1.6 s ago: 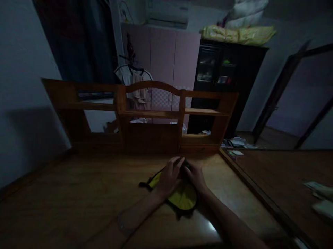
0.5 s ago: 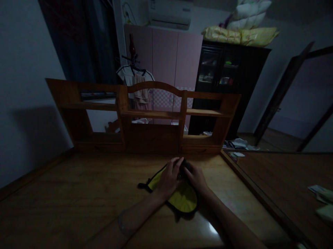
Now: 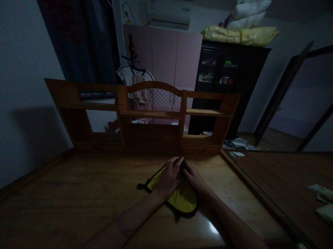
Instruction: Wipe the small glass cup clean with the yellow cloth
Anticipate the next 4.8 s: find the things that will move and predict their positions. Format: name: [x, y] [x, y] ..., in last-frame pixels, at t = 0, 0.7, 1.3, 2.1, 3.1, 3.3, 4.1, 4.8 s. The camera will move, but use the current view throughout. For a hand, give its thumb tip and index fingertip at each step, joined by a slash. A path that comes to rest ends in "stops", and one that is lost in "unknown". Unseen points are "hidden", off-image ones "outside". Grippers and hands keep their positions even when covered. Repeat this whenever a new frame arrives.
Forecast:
left hand: [182, 175]/[183, 159] [179, 172]/[181, 158] [181, 176]/[187, 163] [184, 176]/[183, 159] [188, 183]/[185, 162] [187, 182]/[184, 162] [185, 184]/[184, 163] [185, 185]/[184, 164]

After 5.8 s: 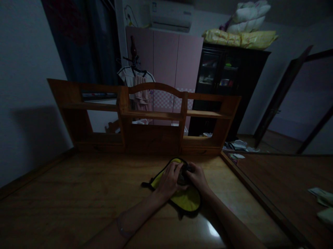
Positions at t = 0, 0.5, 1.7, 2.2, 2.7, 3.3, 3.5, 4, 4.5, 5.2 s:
left hand: [188, 185]/[185, 165] [185, 184]/[184, 163] [189, 185]/[184, 164] [185, 178]/[183, 162] [180, 178]/[188, 166] [182, 179]/[188, 163] [183, 181]/[188, 162] [182, 179]/[184, 160] [185, 182]/[184, 164] [185, 181]/[183, 163]

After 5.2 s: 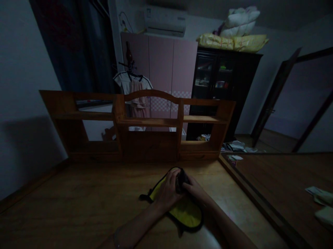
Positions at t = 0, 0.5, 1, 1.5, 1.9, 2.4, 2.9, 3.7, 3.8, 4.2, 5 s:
small glass cup: [180, 184] [181, 187] [179, 185] [180, 186] [182, 183] [179, 182] [179, 183] [176, 179] [176, 178] [175, 176] [179, 181]
yellow cloth with dark trim: [184, 209] [184, 207] [160, 186] [162, 185] [185, 201] [184, 204] [183, 206] [182, 203] [182, 202] [181, 202] [175, 203]
left hand: [183, 190]/[180, 172] [181, 193]/[182, 173] [181, 191]/[181, 172] [180, 193]/[184, 173] [177, 192]/[186, 172] [182, 189]/[181, 170] [183, 190]/[181, 170] [178, 185]/[176, 167] [178, 184]/[175, 166] [179, 182]/[172, 165] [183, 189]/[177, 169]
right hand: [183, 186]/[178, 173] [186, 184]/[182, 180] [183, 187]/[177, 175] [184, 184]/[180, 181] [188, 179]/[184, 172] [184, 181]/[180, 172] [185, 181]/[182, 176] [182, 179]/[179, 176] [182, 179]/[178, 174] [183, 179]/[177, 174] [184, 186]/[178, 176]

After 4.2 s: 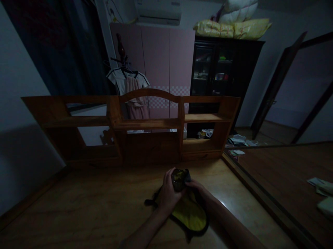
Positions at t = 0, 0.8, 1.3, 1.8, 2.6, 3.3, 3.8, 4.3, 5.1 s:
small glass cup: [179, 181] [184, 187] [183, 186] [183, 184] [185, 189] stops
yellow cloth with dark trim: [187, 210] [182, 212] [185, 220] [188, 209] [185, 210] stops
left hand: [184, 187]/[175, 169] [188, 194]/[181, 174] [188, 194]/[180, 174] [188, 192]/[179, 173] [184, 195]/[188, 178] [182, 193]/[187, 179] [186, 198]/[187, 179] [187, 197]/[187, 179] [184, 195]/[187, 180]
right hand: [188, 185]/[181, 179] [189, 193]/[183, 181] [185, 188]/[184, 191] [192, 175]/[186, 178] [188, 186]/[185, 178] [183, 191]/[182, 178] [187, 189]/[185, 177] [189, 187]/[185, 175] [184, 192]/[184, 177]

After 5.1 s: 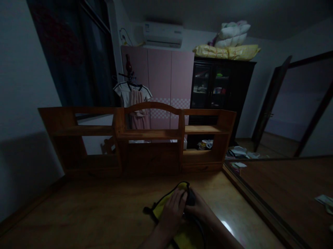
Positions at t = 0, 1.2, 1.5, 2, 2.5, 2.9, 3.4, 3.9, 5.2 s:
left hand: [184, 210]/[187, 193] [180, 208]/[189, 194] [184, 209]/[189, 196] [185, 212]/[189, 194] [186, 208]/[189, 193] [183, 207]/[189, 194] [181, 210]/[187, 193] [186, 216]/[187, 192] [188, 217]/[187, 193]
right hand: [184, 207]/[184, 190] [186, 200]/[185, 188] [186, 206]/[186, 186] [186, 207]/[186, 187] [189, 200]/[188, 185] [187, 201]/[186, 185] [185, 207]/[187, 185] [189, 202]/[188, 186] [189, 202]/[184, 190]

